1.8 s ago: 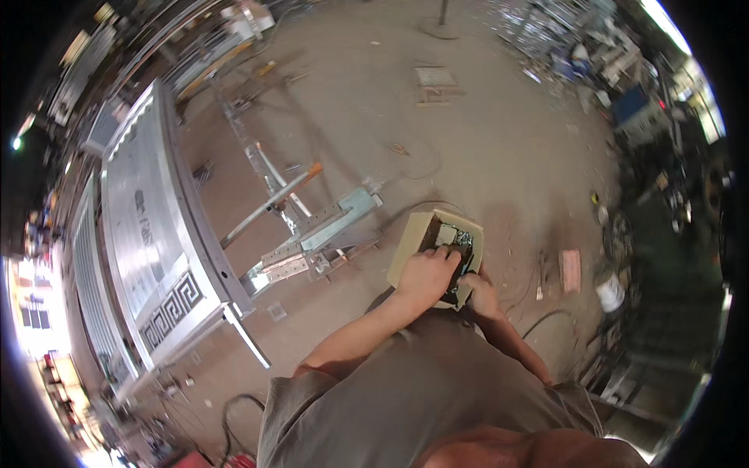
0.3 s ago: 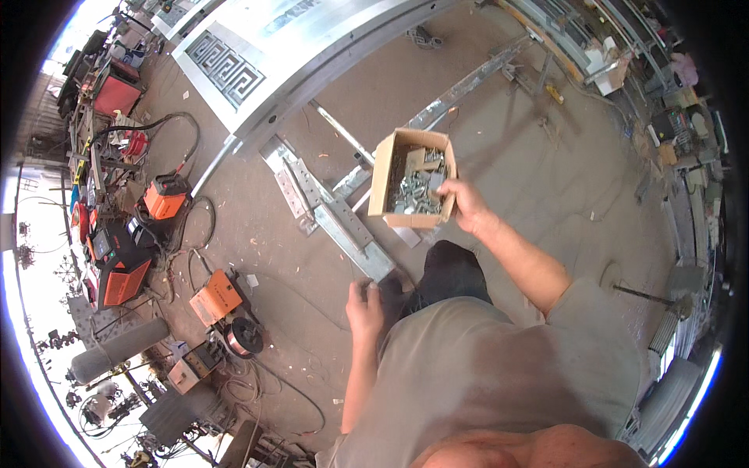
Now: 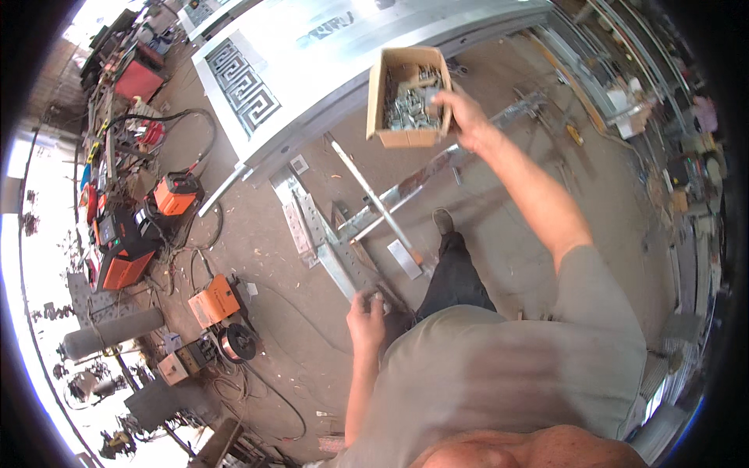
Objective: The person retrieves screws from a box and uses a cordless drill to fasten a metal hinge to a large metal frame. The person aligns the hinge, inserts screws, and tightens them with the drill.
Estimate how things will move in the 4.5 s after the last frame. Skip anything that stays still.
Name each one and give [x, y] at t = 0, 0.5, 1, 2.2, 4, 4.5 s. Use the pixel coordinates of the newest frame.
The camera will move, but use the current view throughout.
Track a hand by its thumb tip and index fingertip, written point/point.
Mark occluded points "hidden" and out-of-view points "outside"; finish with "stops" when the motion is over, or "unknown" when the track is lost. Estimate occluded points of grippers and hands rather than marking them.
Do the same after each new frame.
cardboard box of screws: [410, 98] [355, 39] stops
left hand: [377, 298]/[374, 295] [432, 251]/[426, 252] [438, 249]/[430, 245] [278, 413]/[281, 408] [176, 13]/[181, 12] outside/[207, 1]
right hand: [433, 99]/[429, 91] [364, 24]/[361, 28] [408, 73]/[402, 68] [282, 411]/[288, 413] [198, 1]/[200, 3] outside/[212, 1]

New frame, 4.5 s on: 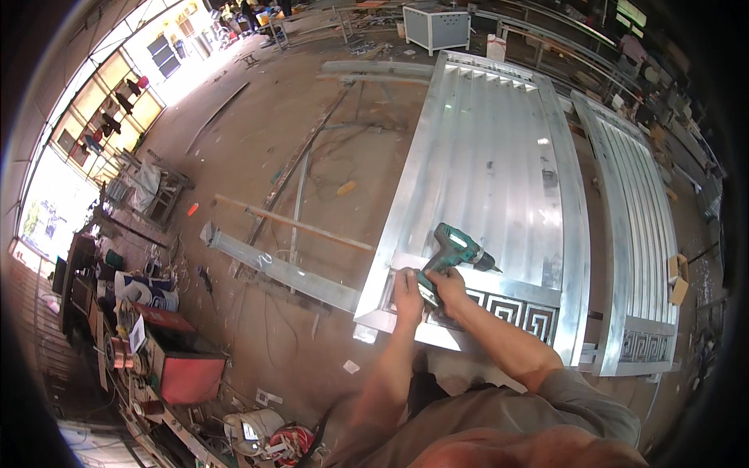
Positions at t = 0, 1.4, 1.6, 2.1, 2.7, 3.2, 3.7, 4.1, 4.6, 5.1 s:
teal cordless drill: [454, 254] [646, 454] hidden hidden hidden [706, 343] [702, 310] [695, 286] [680, 240] [659, 226]
left hand: [410, 271]/[413, 272] [645, 421]/[643, 420] [653, 417]/[651, 416] [667, 412]/[665, 411] [679, 380]/[675, 381] [686, 368]/[683, 369] [687, 348]/[684, 350] [688, 343]/[686, 344] [689, 313]/[687, 314] [689, 309]/[686, 311]
right hand: [428, 270]/[432, 270] [638, 452]/[640, 450] [644, 455]/[646, 454] unknown

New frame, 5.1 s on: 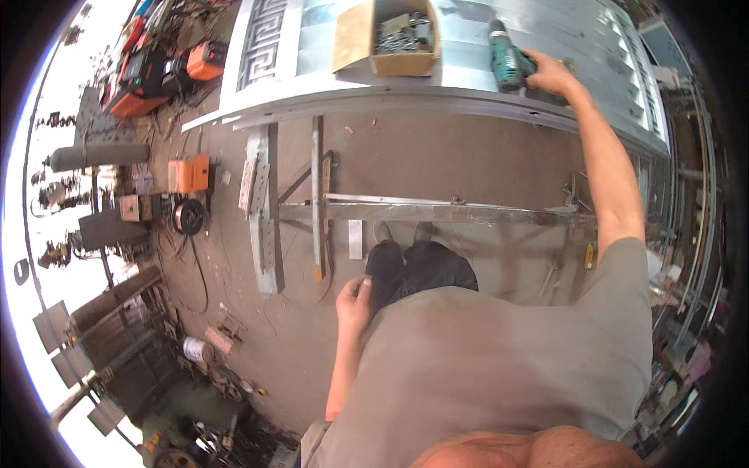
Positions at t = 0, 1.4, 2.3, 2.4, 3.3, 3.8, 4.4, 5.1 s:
teal cordless drill: [513, 62] [531, 69] stops
large steel hinge: [252, 185] [262, 179] [317, 164] [326, 163] [346, 134] [345, 138] [374, 142] [389, 142]
left hand: [368, 282]/[368, 280] [251, 198]/[253, 197] [297, 160]/[305, 163] [298, 162]/[305, 163] [318, 127]/[324, 133] [310, 126]/[319, 131] [336, 140]/[333, 140] [371, 150]/[369, 142]
right hand: [532, 81]/[520, 49] [282, 165]/[289, 163] [354, 168]/[348, 159] [355, 161]/[353, 152] [369, 138]/[357, 122] [363, 160]/[349, 141] [428, 145]/[400, 123] [429, 130]/[414, 109]

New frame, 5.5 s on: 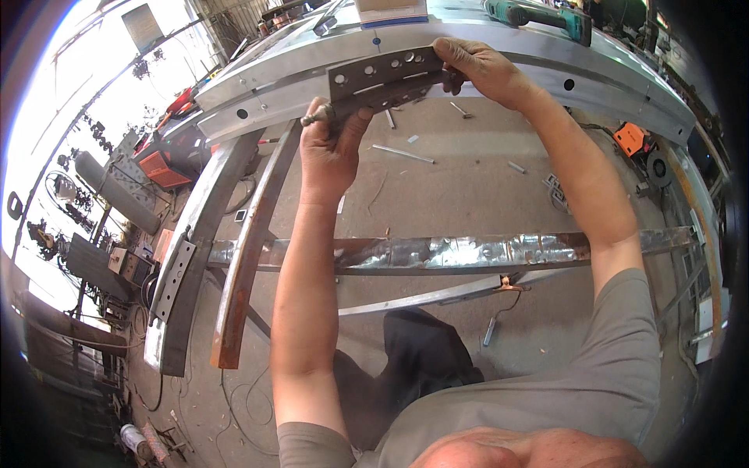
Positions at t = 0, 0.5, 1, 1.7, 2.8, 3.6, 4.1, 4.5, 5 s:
large steel hinge: [384, 87] [389, 83] [387, 86] [377, 103] [383, 116] [366, 95] [362, 110] [367, 114] [348, 106]
left hand: [367, 108]/[362, 102] [310, 102]/[318, 101] [313, 110]/[320, 94] [344, 123]/[344, 112] [333, 135]/[318, 108] [338, 117]/[339, 121] [329, 122]/[330, 127] [345, 121]/[347, 115] [327, 125]/[315, 122]
right hand: [433, 47]/[423, 67] [433, 37]/[430, 63] [439, 44]/[418, 50] [443, 82]/[438, 63] [437, 81]/[445, 62] [416, 64]/[409, 71] [408, 94]/[403, 93] [414, 81]/[410, 83] [400, 98]/[394, 92]

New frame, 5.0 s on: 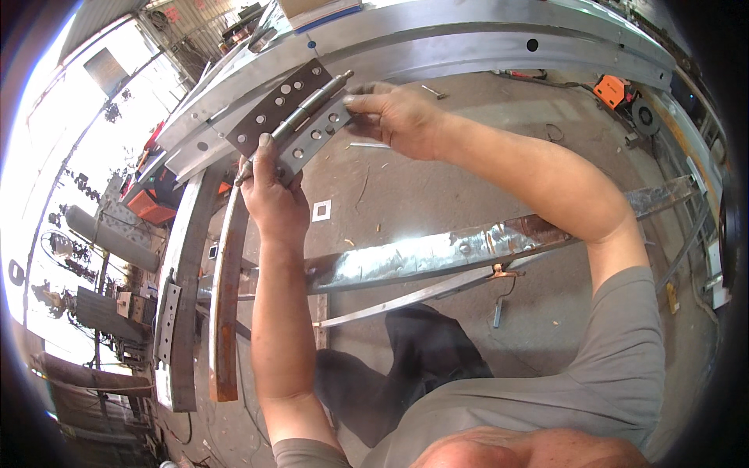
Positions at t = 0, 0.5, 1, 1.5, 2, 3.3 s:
large steel hinge: [291, 121] [341, 90] [334, 124] [330, 123] [321, 124] [341, 120]
left hand: [273, 146]/[262, 145] [308, 141]/[309, 154] [328, 140]/[338, 144] [368, 154]/[305, 118] [349, 154]/[318, 165] [328, 155]/[327, 156]
right hand: [344, 99]/[339, 93] [362, 58]/[357, 53] [341, 91]/[335, 81] [338, 102]/[333, 96] [342, 81]/[328, 90] [361, 70]/[352, 76]

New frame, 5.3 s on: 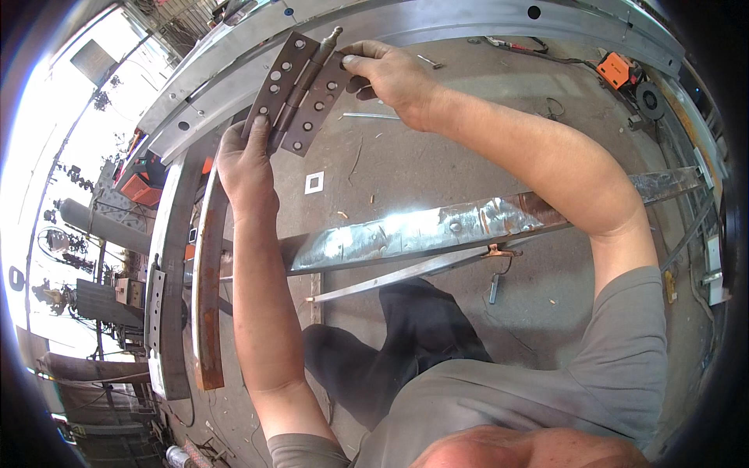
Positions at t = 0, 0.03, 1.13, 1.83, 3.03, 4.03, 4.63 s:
large steel hinge: [300, 94] [299, 94] [289, 91] [299, 92] [308, 120] stops
left hand: [263, 116]/[259, 118] [263, 117]/[259, 118] [248, 116]/[254, 117] [257, 115]/[261, 119] stops
right hand: [345, 60]/[333, 64] [346, 60]/[333, 64] [329, 62]/[322, 63] [321, 95]/[320, 92] [334, 91]/[330, 90] stops

